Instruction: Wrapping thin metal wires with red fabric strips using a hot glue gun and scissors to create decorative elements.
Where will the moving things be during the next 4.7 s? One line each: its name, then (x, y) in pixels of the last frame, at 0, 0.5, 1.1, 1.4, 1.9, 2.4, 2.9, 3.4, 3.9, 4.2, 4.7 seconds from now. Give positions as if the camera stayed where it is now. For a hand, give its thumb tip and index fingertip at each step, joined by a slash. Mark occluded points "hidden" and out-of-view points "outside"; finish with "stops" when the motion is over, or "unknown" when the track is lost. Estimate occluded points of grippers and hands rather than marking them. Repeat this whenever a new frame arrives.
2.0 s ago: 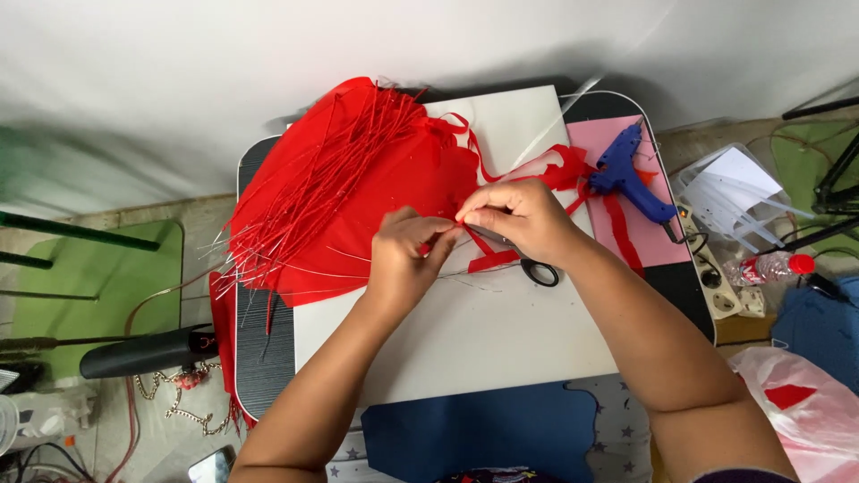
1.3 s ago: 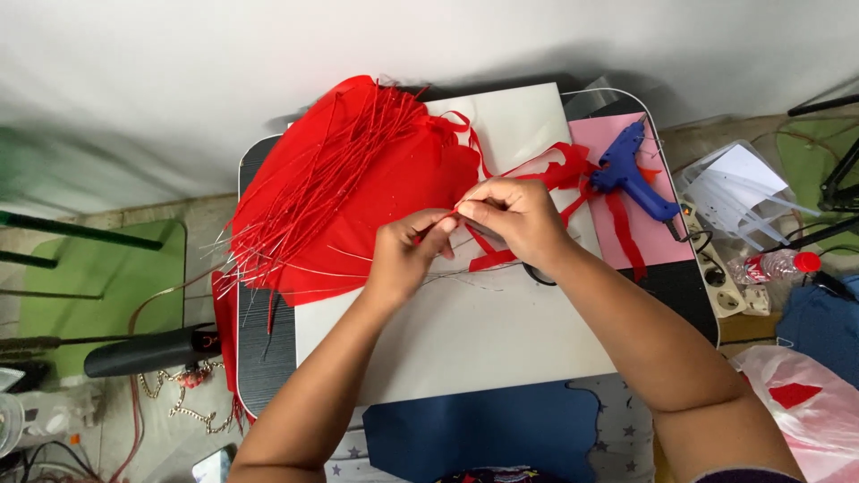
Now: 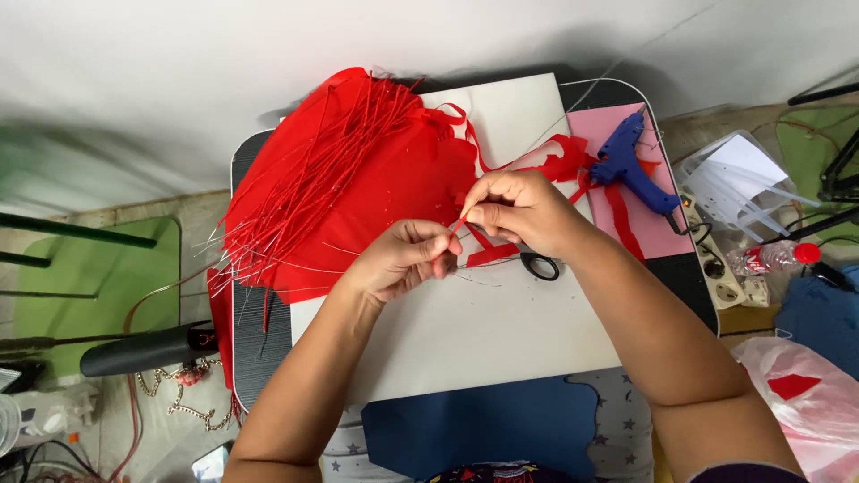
thin metal wire with red-wrapped end: (494, 182) (493, 180) (508, 169) (507, 168) (503, 169) (508, 180) (498, 183) (506, 172) (506, 168) (493, 180) (484, 180)
red fabric strip: (464, 221) (466, 210) (473, 207) (474, 213) (472, 205) (471, 203) (465, 225) (471, 211) (467, 205) (466, 205) (462, 220)
left hand: (450, 241)/(460, 248) (462, 236)/(453, 227) (452, 217)/(450, 218) (441, 217)/(479, 245) (472, 237)/(466, 218) (449, 220)/(455, 211) (461, 243)/(476, 237) (455, 235)/(470, 237) (425, 203)/(470, 224) (460, 224)/(461, 215) (459, 225)/(463, 224)
right hand: (470, 212)/(463, 215) (476, 204)/(470, 198) (489, 199)/(481, 199) (482, 203)/(478, 201) (485, 196)/(478, 195) (484, 198)/(475, 197) (468, 215)/(461, 217) (481, 200)/(475, 200) (476, 197)/(467, 195) (478, 196)/(469, 195) (464, 214)/(457, 211)

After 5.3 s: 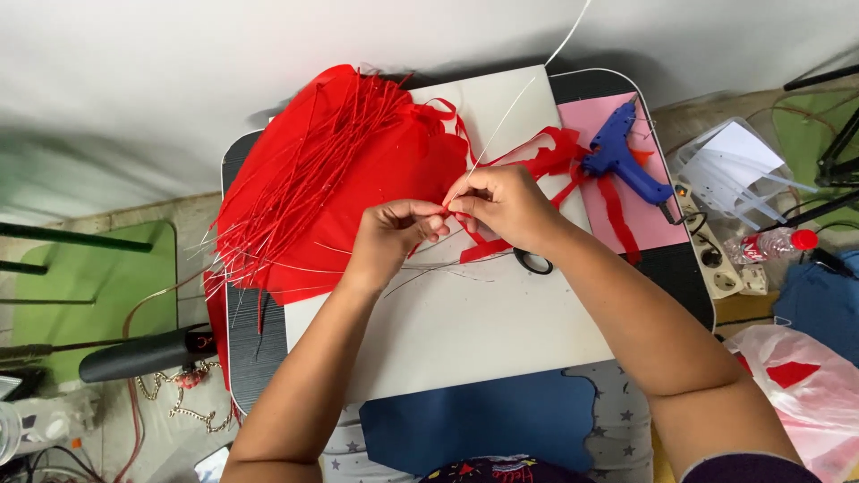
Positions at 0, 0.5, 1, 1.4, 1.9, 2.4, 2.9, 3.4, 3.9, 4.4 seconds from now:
thin metal wire with red-wrapped end: (472, 169) (480, 180) (481, 170) (489, 160) (491, 158) (489, 162) (489, 154) (500, 143) (490, 163) (479, 167)
red fabric strip: (451, 213) (450, 208) (453, 206) (461, 192) (466, 193) (461, 194) (464, 192) (474, 178) (458, 204) (455, 207)
left hand: (444, 224)/(443, 212) (446, 214)/(447, 204) (439, 211)/(451, 209) (436, 210)/(439, 204) (446, 229)/(457, 233) (445, 231)/(461, 234) (429, 209)/(456, 234) (440, 205)/(446, 237) (442, 212)/(475, 220) (456, 218)/(448, 209)
right hand: (454, 203)/(448, 205) (454, 204)/(447, 202) (461, 193)/(455, 193) (471, 184)/(467, 190) (474, 182)/(471, 183) (467, 184)/(462, 183) (476, 178)/(470, 179) (487, 165)/(480, 166) (461, 195)/(459, 194) (456, 198)/(451, 196)

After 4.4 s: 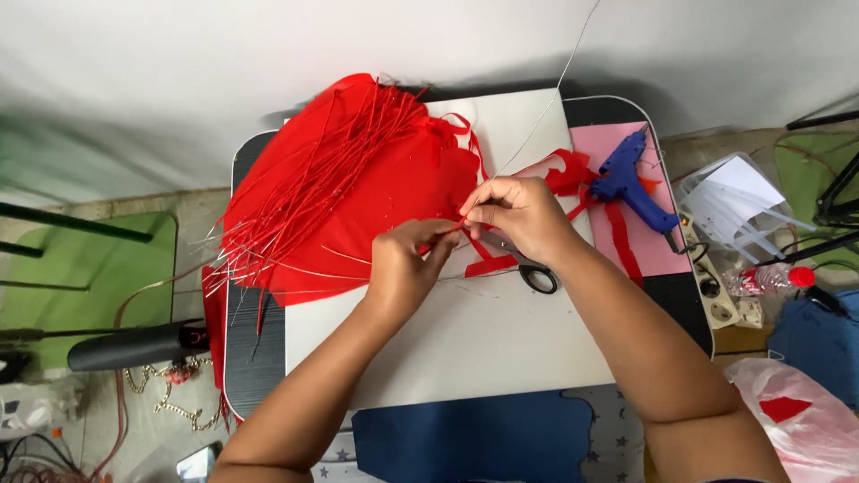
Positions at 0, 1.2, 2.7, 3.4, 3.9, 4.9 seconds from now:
thin metal wire with red-wrapped end: (491, 185) (482, 192) (470, 183) (438, 160) stops
blue hot glue gun: (625, 178) (625, 178) (625, 178) (622, 175) (637, 166) (512, 231)
red fabric strip: (464, 223) (455, 226) (454, 219) (433, 207) stops
left hand: (465, 233)/(458, 224) (455, 237)/(453, 222) (451, 224)/(453, 213) (424, 209)/(426, 196) stops
right hand: (466, 214)/(462, 212) (461, 222)/(455, 228) (455, 209)/(462, 215) (623, 219)/(660, 202) (635, 202)/(662, 173) (498, 247)/(505, 237)

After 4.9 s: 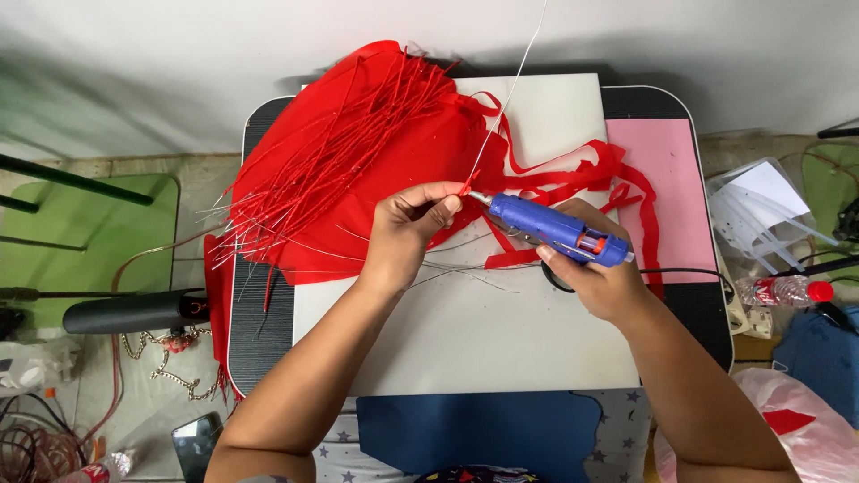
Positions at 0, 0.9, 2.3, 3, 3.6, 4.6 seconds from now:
right hand: (537, 244)/(544, 234) (541, 240)/(556, 234) (547, 234)/(555, 235) (544, 236)/(557, 240) (546, 237)/(559, 242) (551, 237)/(563, 242)

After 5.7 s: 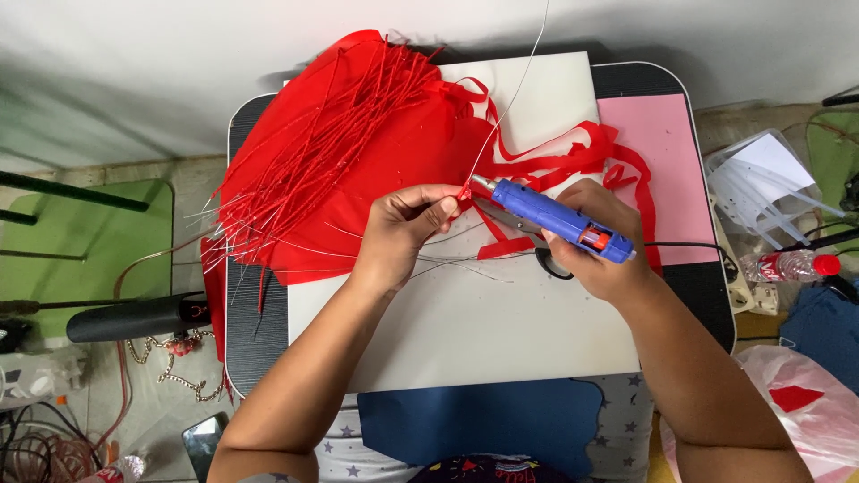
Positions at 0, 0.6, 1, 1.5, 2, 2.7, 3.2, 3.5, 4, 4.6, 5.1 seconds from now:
thin metal wire with red-wrapped end: (483, 148) (480, 145) (476, 145) (478, 145) (472, 140) (482, 144) (484, 143) (486, 151) (497, 166) stops
blue hot glue gun: (558, 220) (620, 145) (642, 144) (636, 158) (643, 167) stops
red fabric strip: (466, 195) (464, 193) (464, 194) (465, 192) (458, 188) (464, 190) (462, 189) (464, 190) (482, 214) (488, 217) (490, 227)
left hand: (457, 200)/(461, 190) (456, 201)/(457, 188) (448, 203)/(458, 188) (450, 203)/(459, 189) (451, 195)/(455, 187) (466, 198)/(470, 188) (461, 193)/(463, 181) (462, 195)/(466, 184) (475, 223)/(487, 217) (482, 229)/(492, 231) (487, 231)/(492, 227)
right hand: (548, 225)/(559, 226) (617, 173)/(633, 161) (616, 175)/(660, 149) (623, 188)/(655, 156) (492, 221)/(462, 184) (503, 217)/(469, 176) (490, 221)/(466, 178) (498, 208)/(473, 181) (486, 208)/(480, 199) (487, 210)/(483, 218) (496, 211)/(490, 224)

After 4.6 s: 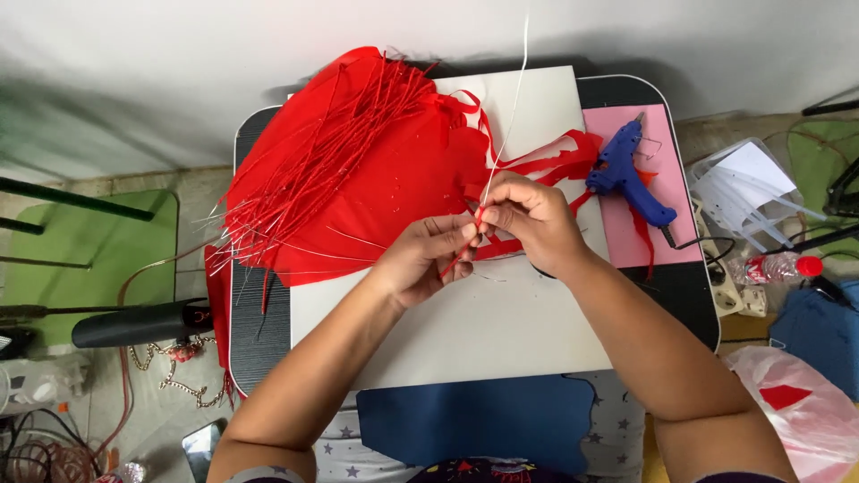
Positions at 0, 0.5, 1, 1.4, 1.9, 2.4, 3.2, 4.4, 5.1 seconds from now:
thin metal wire with red-wrapped end: (493, 172) (488, 168) (472, 147) (486, 165) (488, 163) (511, 180) (511, 171) (512, 168) (489, 153)
red fabric strip: (481, 216) (483, 225) (458, 196) (476, 214) (463, 202) (477, 214) (495, 205) (493, 219) (486, 200)
left hand: (475, 227)/(485, 230) (480, 230)/(485, 226) (458, 203)/(460, 199) (477, 220)/(477, 217) (470, 212)/(462, 205) (481, 224)/(472, 214) (489, 241)/(499, 240) (500, 251)/(498, 237) (483, 226)/(491, 221)
right hand: (480, 209)/(476, 217) (487, 208)/(482, 221) (491, 211)/(461, 191) (507, 203)/(477, 162) (479, 253)/(457, 177) (477, 221)/(471, 203) (498, 199)/(486, 208) (497, 188)/(485, 210) (522, 168)/(519, 169)

